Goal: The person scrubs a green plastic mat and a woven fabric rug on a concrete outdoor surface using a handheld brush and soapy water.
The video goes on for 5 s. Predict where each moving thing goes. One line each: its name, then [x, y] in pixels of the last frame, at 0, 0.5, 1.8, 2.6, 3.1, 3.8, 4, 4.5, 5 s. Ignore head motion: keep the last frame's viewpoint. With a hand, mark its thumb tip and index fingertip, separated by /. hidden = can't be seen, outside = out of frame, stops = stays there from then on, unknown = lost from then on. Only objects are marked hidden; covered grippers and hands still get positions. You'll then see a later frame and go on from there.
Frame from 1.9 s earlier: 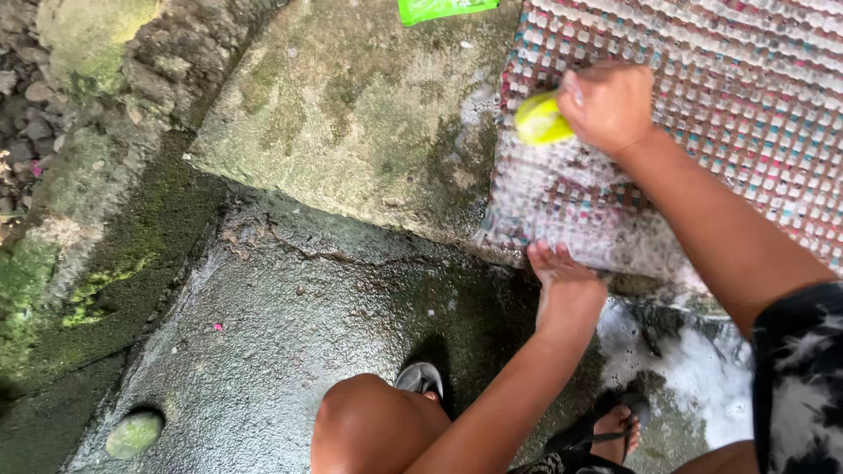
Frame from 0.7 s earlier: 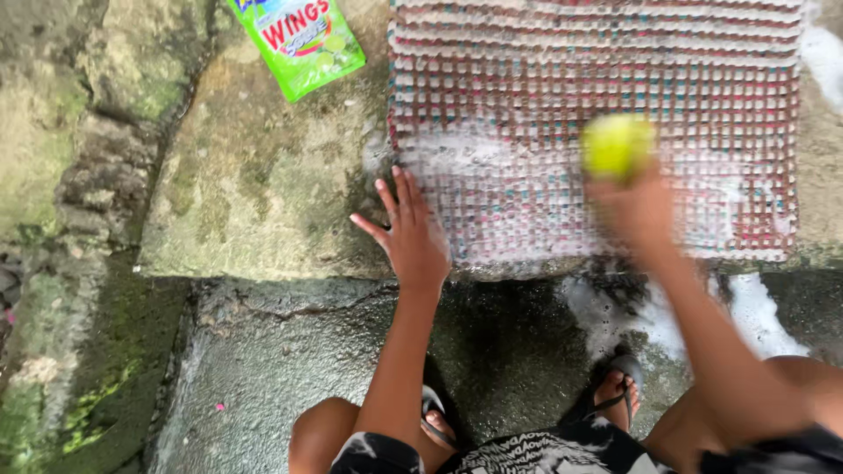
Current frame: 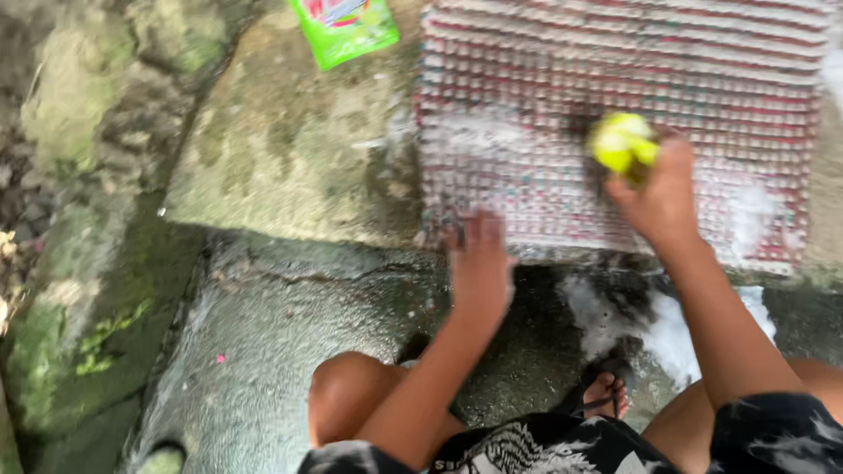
yellow-green scrub brush: [627, 147] [400, 234] [449, 84] [621, 107] [460, 186] [466, 254] [588, 255] [496, 222] [517, 207]
left hand: [508, 257]/[491, 207] [531, 256]/[511, 209] [534, 289]/[523, 217] [538, 282]/[526, 209] [426, 206]/[424, 162] [417, 200]/[426, 168] [417, 199]/[422, 167] [419, 204]/[424, 171] [424, 203]/[431, 167]
right hand: [616, 183]/[647, 153] [388, 266]/[404, 257] [431, 87]/[443, 90] [621, 90]/[625, 100] [447, 180]/[469, 168] [441, 286]/[458, 275] [574, 267]/[576, 249] [472, 224]/[492, 230] [508, 207]/[516, 217]

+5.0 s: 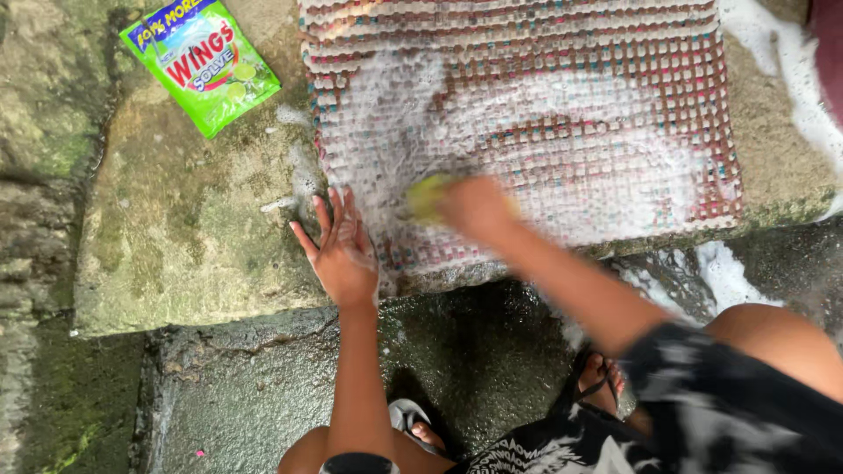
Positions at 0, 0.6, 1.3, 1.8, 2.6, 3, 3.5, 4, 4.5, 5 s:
yellow-green scrub brush: [454, 200] [571, 124] [653, 156] [755, 182] [696, 156] [620, 136] [760, 216] [760, 24] [749, 117] [746, 50]
left hand: [352, 226]/[346, 189] [347, 225]/[346, 188] [377, 210]/[373, 191] [598, 187]/[578, 138] [614, 191]/[597, 140] [615, 190]/[595, 140] [715, 181]/[655, 139] [758, 205]/[720, 124] [758, 198]/[714, 118] [768, 198]/[717, 117]
right hand: [446, 203]/[457, 211] [553, 127]/[571, 134] [644, 159]/[664, 177] [744, 185]/[751, 191] [679, 155]/[694, 171] [609, 148]/[615, 144] [764, 192]/[761, 195] outside/[773, 1] [755, 80]/[761, 99] [754, 3]/[763, 22]

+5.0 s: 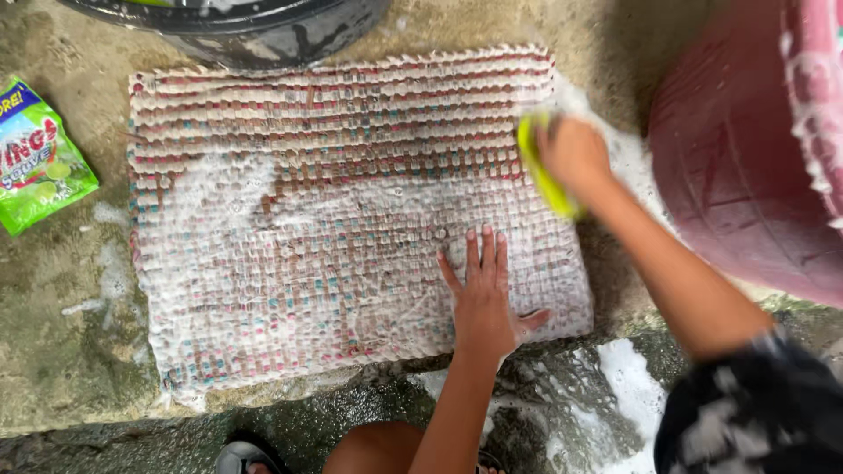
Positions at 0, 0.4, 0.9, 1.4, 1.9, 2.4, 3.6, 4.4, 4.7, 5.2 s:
yellow-green scrub brush: [544, 166] [514, 145] [447, 133] [376, 194] [254, 263] [417, 272] [512, 356] [313, 329] [282, 224] [130, 275]
left hand: [551, 316]/[496, 236] [555, 317]/[496, 237] [488, 288]/[441, 232] [225, 309]/[165, 278] [205, 318]/[169, 283] [197, 327]/[154, 294] [202, 333]/[194, 316] [60, 394]/[91, 355] [234, 334]/[206, 300] [243, 320]/[204, 292]
right hand: [538, 128]/[556, 142] [500, 104]/[516, 125] [430, 116]/[431, 104] [351, 206]/[350, 196] [207, 273]/[219, 269] [396, 278]/[401, 262] [499, 379]/[491, 359] [304, 340]/[300, 322] [290, 228]/[295, 215] [137, 303]/[147, 292]

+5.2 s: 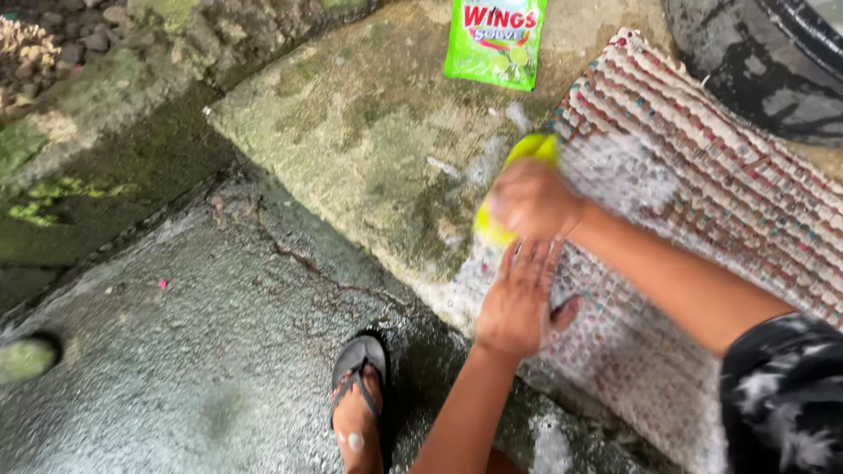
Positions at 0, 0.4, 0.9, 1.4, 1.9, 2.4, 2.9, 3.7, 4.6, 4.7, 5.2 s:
yellow-green scrub brush: [516, 188] [534, 154] [576, 140] [623, 172] outside [717, 217] [658, 199] [646, 228] outside [826, 256] [730, 190]
left hand: [576, 305]/[549, 250] [590, 302]/[542, 222] [590, 309]/[544, 226] [592, 312]/[558, 232] [602, 312]/[565, 230] [597, 310]/[576, 235] [635, 234]/[610, 184] [630, 258]/[608, 196] [647, 260]/[618, 186] stops
right hand: [496, 211]/[511, 210] [515, 150]/[532, 161] [606, 77]/[606, 126] [597, 144]/[601, 136] outside [685, 190]/[687, 190] [614, 173]/[625, 153] [621, 194]/[626, 180] outside [791, 218]/[806, 213] [700, 156]/[684, 144]

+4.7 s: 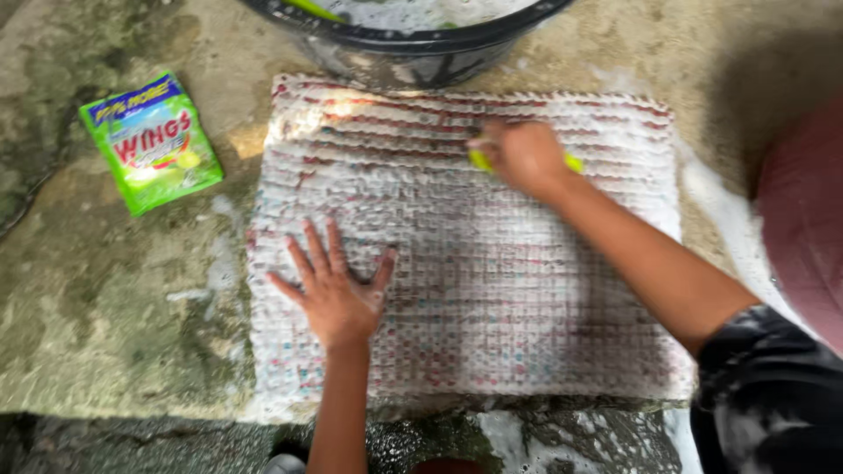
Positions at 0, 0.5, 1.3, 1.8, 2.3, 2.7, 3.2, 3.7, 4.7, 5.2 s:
yellow-green scrub brush: [524, 159] [434, 154] [430, 121] [648, 210] [578, 361] [600, 366] [596, 396] [575, 289] [566, 151] [331, 143]
woven multicolored fabric rug: [472, 244] [472, 244] [472, 244] [472, 244] [472, 244] [475, 255] [471, 281] [470, 272] stops
left hand: [393, 256]/[326, 218] [389, 260]/[321, 219] [389, 259]/[321, 220] [390, 283]/[330, 237] [353, 424]/[368, 378] [301, 419]/[332, 372] outside/[320, 427] [353, 339]/[337, 293] [374, 220]/[280, 184] [376, 214]/[281, 178]
right hand: [483, 148]/[492, 137] [393, 144]/[377, 142] [388, 117]/[398, 104] [641, 217]/[653, 206] [527, 424]/[524, 379] [568, 399]/[546, 357] [572, 431]/[540, 401] [577, 301]/[587, 269] [549, 133]/[546, 123] [278, 147]/[306, 139]

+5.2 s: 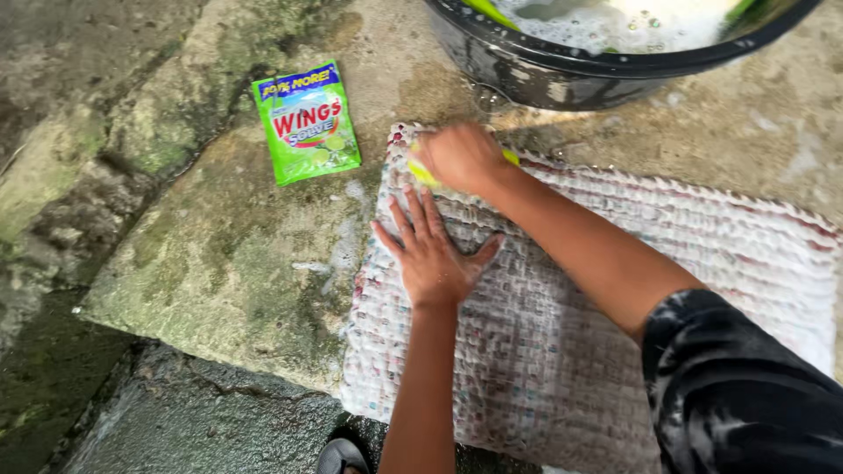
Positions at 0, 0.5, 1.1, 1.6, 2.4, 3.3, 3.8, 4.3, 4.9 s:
yellow-green scrub brush: [461, 162] [554, 179] [514, 170] [472, 135] [500, 177] [773, 238] [838, 369] outside [829, 267]
left hand: [502, 241]/[418, 189] [500, 243]/[417, 191] [501, 238]/[416, 188] [495, 239]/[434, 183] [499, 245]/[437, 185] [507, 252]/[451, 191] [660, 288]/[592, 215] [815, 386]/[785, 285] [822, 391]/[754, 274]
right hand: [413, 157]/[437, 154] [514, 177]/[530, 171] [483, 153]/[494, 137] [431, 126]/[452, 127] [454, 170]/[461, 163] [760, 214]/[768, 230] outside outside outside

